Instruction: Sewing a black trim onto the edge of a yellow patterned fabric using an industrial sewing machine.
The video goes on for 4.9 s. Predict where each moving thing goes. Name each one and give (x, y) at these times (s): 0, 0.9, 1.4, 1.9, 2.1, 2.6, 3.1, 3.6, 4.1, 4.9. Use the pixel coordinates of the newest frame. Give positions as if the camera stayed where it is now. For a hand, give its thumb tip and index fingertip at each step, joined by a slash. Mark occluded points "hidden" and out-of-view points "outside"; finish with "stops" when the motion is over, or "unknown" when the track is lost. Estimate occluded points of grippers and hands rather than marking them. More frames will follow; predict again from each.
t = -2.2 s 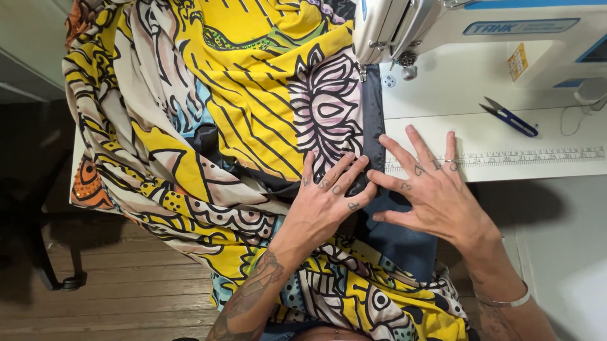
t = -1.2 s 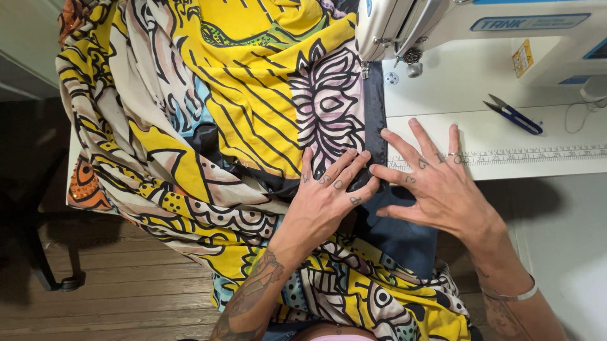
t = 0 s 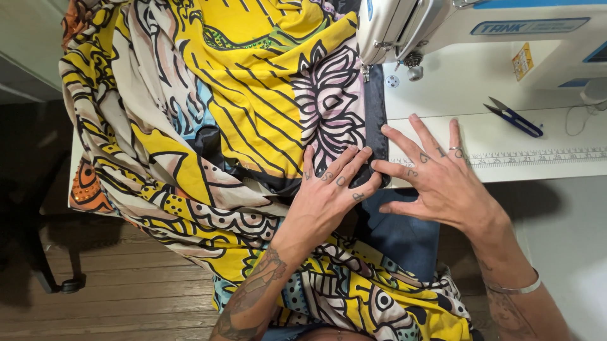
yellow patterned fabric with black trim: (234, 127) (234, 123) (235, 121) (234, 117) (234, 118) (235, 115) (235, 113) (235, 110) stops
left hand: (348, 195)/(377, 176) (348, 190)/(378, 171) (349, 189)/(378, 167) (353, 185)/(378, 163) (353, 184)/(378, 162) (352, 181)/(378, 160) (345, 180)/(378, 156) (341, 184)/(379, 153) (342, 187)/(379, 150) (342, 193)/(379, 147)
right hand: (381, 211)/(371, 162) (385, 205)/(372, 156) (384, 202)/(373, 153) (383, 204)/(375, 149) (383, 203)/(374, 148) (383, 198)/(375, 146) (382, 195)/(374, 142) (383, 192)/(374, 141) (382, 189)/(374, 139) (383, 186)/(375, 136)

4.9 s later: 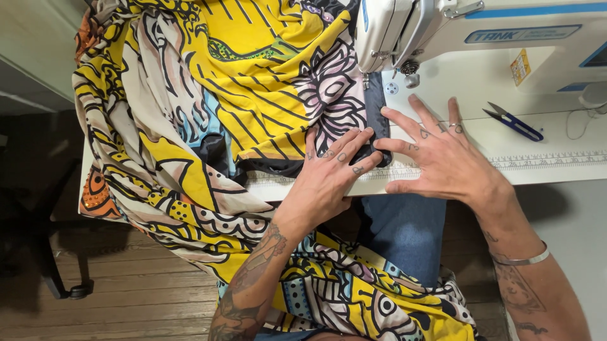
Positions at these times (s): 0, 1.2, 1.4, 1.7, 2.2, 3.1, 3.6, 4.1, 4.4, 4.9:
left hand: (344, 199)/(379, 154) (375, 197)/(380, 147) (372, 187)/(378, 145) (372, 184)/(379, 143) (372, 180)/(379, 142) (373, 175)/(378, 138) (372, 174)/(378, 136) (371, 171)/(377, 132) stops
right hand: (384, 191)/(375, 143) (385, 186)/(377, 137) (384, 185)/(378, 136) (383, 182)/(374, 133) (384, 181)/(374, 133) (383, 176)/(375, 128) (383, 173)/(375, 126) (386, 171)/(374, 123) stops

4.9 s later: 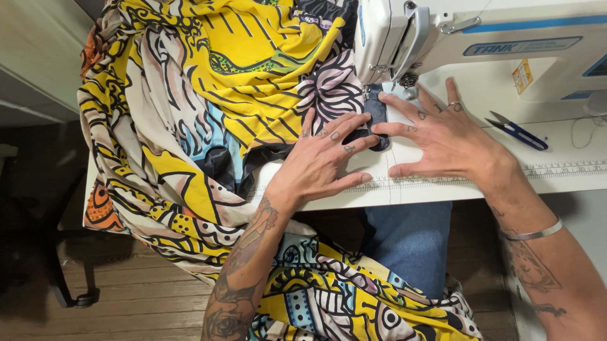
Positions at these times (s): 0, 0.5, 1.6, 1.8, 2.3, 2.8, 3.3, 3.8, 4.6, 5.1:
left hand: (372, 177)/(377, 139) (371, 174)/(376, 137) (370, 167)/(376, 130) (369, 165)/(375, 129) (367, 160)/(375, 126) (366, 156)/(373, 124) (364, 156)/(371, 120) (364, 154)/(369, 118) (364, 151)/(370, 113) (324, 147)/(340, 113)
right hand: (389, 177)/(374, 129) (390, 174)/(375, 126) (388, 167)/(374, 121) (387, 167)/(373, 120) (388, 163)/(373, 115) (389, 161)/(375, 113) (388, 158)/(372, 109) (389, 156)/(370, 105) (387, 153)/(369, 101) (388, 140)/(385, 116)

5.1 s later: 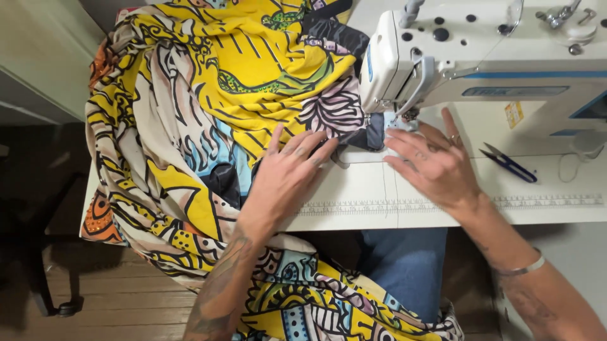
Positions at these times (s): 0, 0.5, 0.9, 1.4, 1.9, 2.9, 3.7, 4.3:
yellow patterned fabric with black trim: (242, 133) (240, 120) (238, 114) stops
left hand: (324, 169)/(341, 139) (251, 147)/(267, 134) (327, 158)/(339, 147) (347, 160)/(365, 142) (355, 162)/(366, 146) (352, 166)/(366, 152) (349, 171)/(364, 145) (350, 168)/(364, 143)
right hand: (385, 166)/(383, 143) (377, 154)/(374, 144) (378, 153)/(373, 138) (369, 145)/(374, 137) (368, 138)/(371, 137) (382, 161)/(370, 143) (375, 180)/(369, 144) (371, 178)/(367, 142)

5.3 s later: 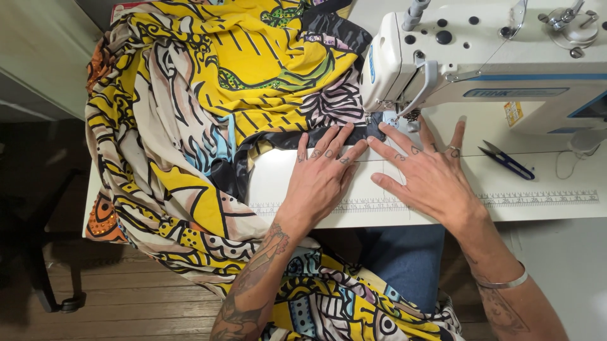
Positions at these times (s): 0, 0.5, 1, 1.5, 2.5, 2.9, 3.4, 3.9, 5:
left hand: (353, 166)/(366, 139) (353, 165)/(365, 138) (356, 164)/(365, 135) (357, 163)/(364, 134) (359, 160)/(364, 128) (359, 159)/(364, 128) (358, 155)/(363, 126) (358, 155)/(363, 127) (358, 160)/(364, 131)
right hand: (374, 178)/(370, 139) (373, 177)/(369, 137) (372, 178)/(370, 135) (373, 177)/(369, 131) (372, 178)/(369, 127) (378, 182)/(368, 127) (384, 188)/(370, 131) (385, 189)/(371, 131) (577, 163)/(561, 157)

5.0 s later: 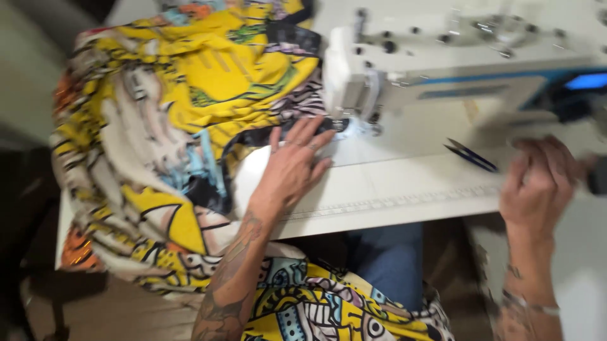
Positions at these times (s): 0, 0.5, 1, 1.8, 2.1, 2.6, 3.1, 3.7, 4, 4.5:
right hand: (530, 148)/(516, 144) (530, 147)/(515, 144) (530, 132)/(521, 140) (531, 130)/(518, 141) (531, 131)/(521, 139) (529, 131)/(516, 140) (521, 138)/(542, 128) (524, 144)/(526, 132) (533, 140)/(528, 139) (532, 135)/(518, 142)

